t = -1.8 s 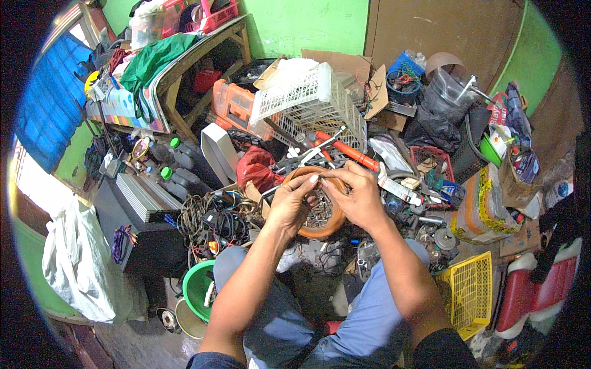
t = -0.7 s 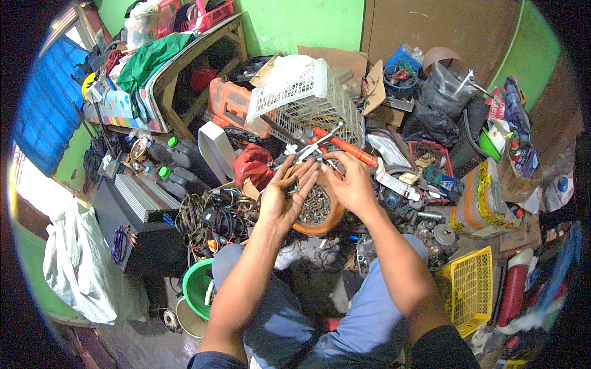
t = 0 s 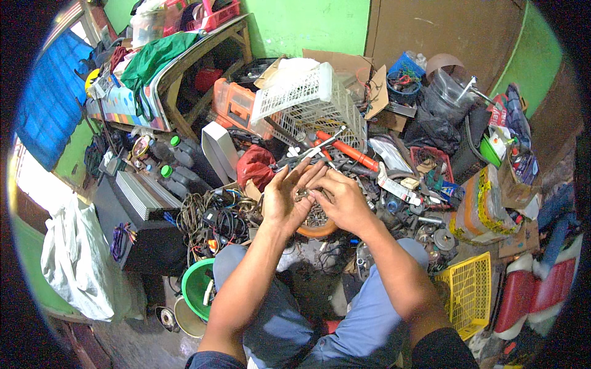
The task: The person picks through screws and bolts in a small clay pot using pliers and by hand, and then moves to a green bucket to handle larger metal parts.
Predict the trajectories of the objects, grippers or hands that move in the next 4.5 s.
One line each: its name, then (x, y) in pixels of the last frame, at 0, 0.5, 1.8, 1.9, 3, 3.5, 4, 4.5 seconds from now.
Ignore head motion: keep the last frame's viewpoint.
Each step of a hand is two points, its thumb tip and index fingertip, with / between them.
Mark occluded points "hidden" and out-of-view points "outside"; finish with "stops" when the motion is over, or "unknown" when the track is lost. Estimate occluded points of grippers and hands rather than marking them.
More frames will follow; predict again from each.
left hand: (287, 166)/(310, 159) (310, 175)/(317, 176) (295, 179)/(297, 165) (296, 178)/(298, 165) (296, 170)/(312, 159) (293, 167)/(311, 154) (294, 169)/(307, 153) (287, 164)/(308, 155)
right hand: (314, 195)/(315, 186) (324, 177)/(326, 173) (342, 166)/(344, 169) (339, 170)/(343, 172) (321, 186)/(319, 181) (324, 175)/(323, 173) (342, 170)/(344, 168) (313, 199)/(310, 188)

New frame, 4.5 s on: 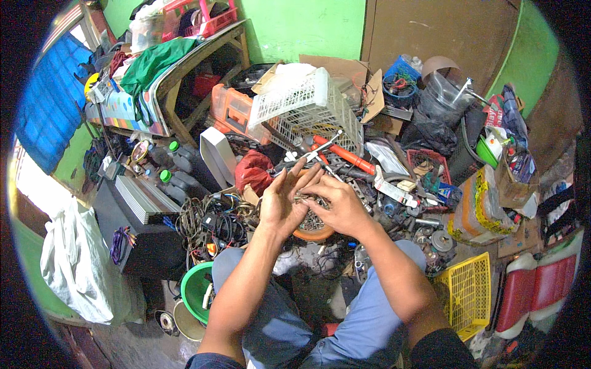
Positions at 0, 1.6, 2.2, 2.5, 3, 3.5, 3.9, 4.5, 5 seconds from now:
handful of small screws and bolts: (299, 197) (302, 196) (299, 195) (301, 198) (311, 190) (334, 183) (333, 179) (305, 178) (229, 243)
left hand: (284, 168)/(305, 160) (287, 170)/(309, 166) (276, 170)/(298, 167) (274, 166)/(300, 162) (305, 183)/(311, 171) (309, 192)/(315, 173) (321, 185)/(317, 171) (302, 181)/(297, 171) (233, 245)/(233, 238)
right hand: (310, 202)/(307, 191) (327, 173)/(323, 172) (336, 170)/(326, 170) (309, 199)/(311, 190) (323, 179)/(326, 176) (336, 178)/(326, 170) (336, 171)/(329, 159) (309, 166)/(299, 161) (226, 241)/(226, 239)

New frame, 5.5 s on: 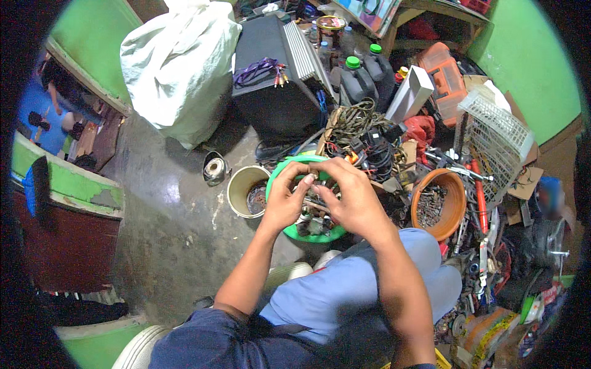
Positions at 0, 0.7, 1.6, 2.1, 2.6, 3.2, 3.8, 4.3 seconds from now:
left hand: (315, 179)/(316, 174) (292, 205)/(265, 194) (273, 184)/(271, 175) (288, 190)/(281, 180) (279, 192)/(275, 185) (283, 194)/(278, 186) (303, 221)/(305, 193) (298, 213)/(303, 204)
right hand: (320, 186)/(319, 167) (342, 199)/(336, 168) (358, 197)/(362, 190) (354, 203)/(363, 192) (347, 196)/(358, 187) (344, 191)/(353, 181) (328, 208)/(332, 197) (331, 222)/(331, 210)

